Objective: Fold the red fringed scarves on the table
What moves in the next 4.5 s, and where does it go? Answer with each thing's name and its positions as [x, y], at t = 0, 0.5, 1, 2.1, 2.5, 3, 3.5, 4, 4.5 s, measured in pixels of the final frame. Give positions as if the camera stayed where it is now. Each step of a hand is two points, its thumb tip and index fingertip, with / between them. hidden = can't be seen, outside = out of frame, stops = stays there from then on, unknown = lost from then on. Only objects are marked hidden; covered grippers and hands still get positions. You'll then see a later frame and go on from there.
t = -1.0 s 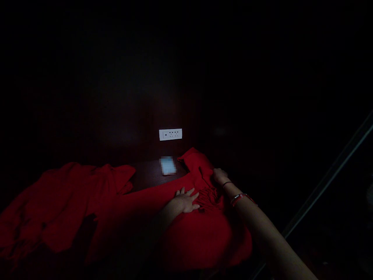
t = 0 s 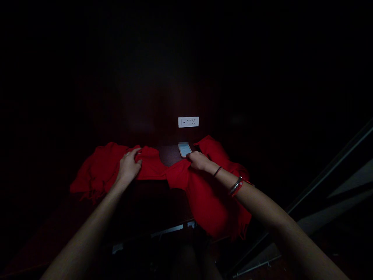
red fringed scarf: [189, 180] [191, 186] [191, 186] [198, 188] [198, 187] stops
left hand: [140, 158]/[140, 147] [189, 173]/[186, 164] [170, 170]/[176, 171] [213, 169]/[214, 165] [211, 169]/[212, 164] [217, 173]/[214, 166] [211, 181]/[214, 172] [214, 177]/[218, 176] [215, 174]/[218, 169]
right hand: [191, 164]/[188, 161] [220, 158]/[221, 157] [200, 162]/[204, 166] [223, 174]/[224, 167] [222, 169]/[224, 167] [221, 166]/[227, 161] [221, 178]/[223, 169] [223, 187]/[224, 176] [225, 182]/[229, 173]

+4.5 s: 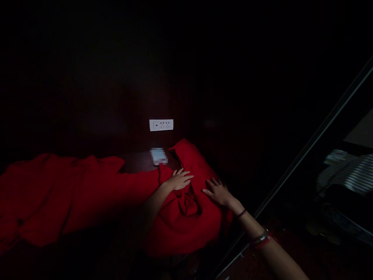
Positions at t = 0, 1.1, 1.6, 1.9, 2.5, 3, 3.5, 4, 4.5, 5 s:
red fringed scarf: [170, 201] [157, 216] [145, 208] [143, 211] [152, 199] [151, 205] [153, 201] [145, 191] [143, 196] [142, 188]
left hand: [192, 182]/[194, 176] [172, 212]/[180, 195] [113, 200]/[114, 187] [117, 201]/[118, 191] [127, 195]/[128, 187] [120, 187]/[119, 189] [146, 192]/[153, 176] [63, 157]/[62, 155] [122, 186]/[126, 171] outside
right hand: [202, 189]/[206, 179] [198, 195]/[198, 181] [171, 198]/[163, 193] [167, 202]/[164, 187] [206, 156]/[202, 155] [156, 216]/[158, 196] [160, 210]/[160, 193] [162, 206]/[165, 193] [155, 198]/[158, 190] [148, 193]/[157, 176]

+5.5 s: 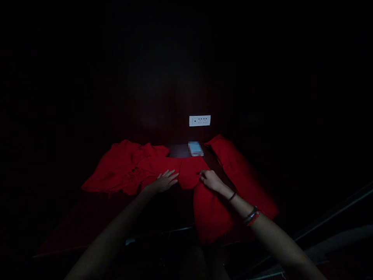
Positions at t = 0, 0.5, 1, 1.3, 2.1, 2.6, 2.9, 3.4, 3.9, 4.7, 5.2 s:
red fringed scarf: [188, 174] [199, 172] [208, 166] [211, 169] [200, 167] [202, 167] [203, 159] [203, 165] [201, 167] [196, 167] [198, 163]
left hand: [176, 181]/[178, 174] [181, 174]/[178, 172] [172, 180]/[171, 178] [199, 170]/[198, 163] [194, 167]/[188, 160] [195, 170]/[194, 163] [194, 170]/[194, 163] [188, 176]/[190, 168] [187, 173]/[187, 172] [194, 157]/[197, 157] [188, 156]/[191, 156]
right hand: [201, 176]/[200, 177] [218, 162]/[226, 153] [241, 152]/[242, 146] [224, 163]/[223, 161] [208, 150]/[209, 144] [214, 171]/[213, 173] [250, 139]/[247, 138] [231, 173]/[219, 166] [231, 159]/[227, 162] [200, 162]/[202, 157] [225, 153]/[224, 155]

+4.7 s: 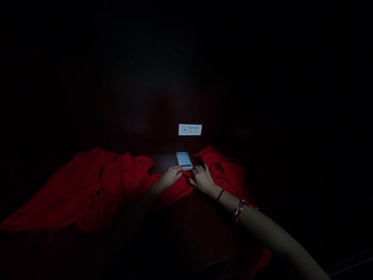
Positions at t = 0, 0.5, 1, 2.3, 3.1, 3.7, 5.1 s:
red fringed scarf: [184, 185] [187, 180] [188, 172] [185, 198] [187, 198] [190, 189] [183, 193]
left hand: [181, 172]/[185, 171] [175, 171]/[178, 171] [172, 166]/[175, 165] [162, 188]/[169, 186] [179, 174]/[178, 167] unknown
right hand: [189, 179]/[191, 172] [217, 167]/[216, 169] [234, 145]/[235, 146] [197, 182]/[197, 184] [198, 180]/[197, 180] [211, 168]/[210, 162] [195, 196]/[192, 193]

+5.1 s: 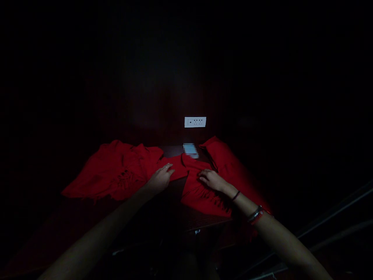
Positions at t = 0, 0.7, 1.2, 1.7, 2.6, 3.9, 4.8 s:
red fringed scarf: [189, 175] [196, 172] [191, 174] [188, 175] [189, 180] [187, 183] [180, 178]
left hand: [168, 176]/[175, 171] [190, 148]/[192, 143] [184, 179]/[184, 174] [184, 197]/[187, 181] [182, 207]/[188, 207] [179, 190]/[180, 181] [119, 177]/[123, 172]
right hand: [200, 177]/[198, 175] [215, 155]/[212, 150] [203, 185]/[200, 177] unknown

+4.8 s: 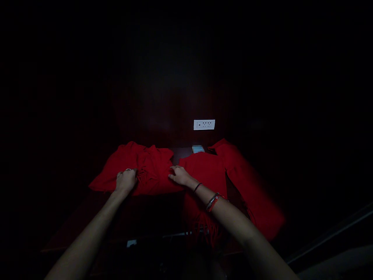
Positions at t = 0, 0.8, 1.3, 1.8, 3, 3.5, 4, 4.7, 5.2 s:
red fringed scarf: [189, 179] [201, 174] [201, 187] [207, 176] [211, 176] [209, 184] [206, 184] stops
left hand: [134, 175]/[137, 170] [158, 164]/[155, 159] [169, 174]/[169, 165] [168, 164]/[172, 160] [189, 163]/[190, 159] [190, 170]/[188, 162] [186, 185]/[183, 169] [185, 173]/[183, 165] [192, 179]/[193, 171]
right hand: [169, 176]/[169, 169] [264, 137]/[260, 135] [201, 184]/[199, 177] [257, 154]/[256, 153] [249, 161]/[245, 162] [204, 170]/[205, 169] [197, 167]/[196, 166] [213, 167]/[213, 165] [214, 174]/[214, 165]

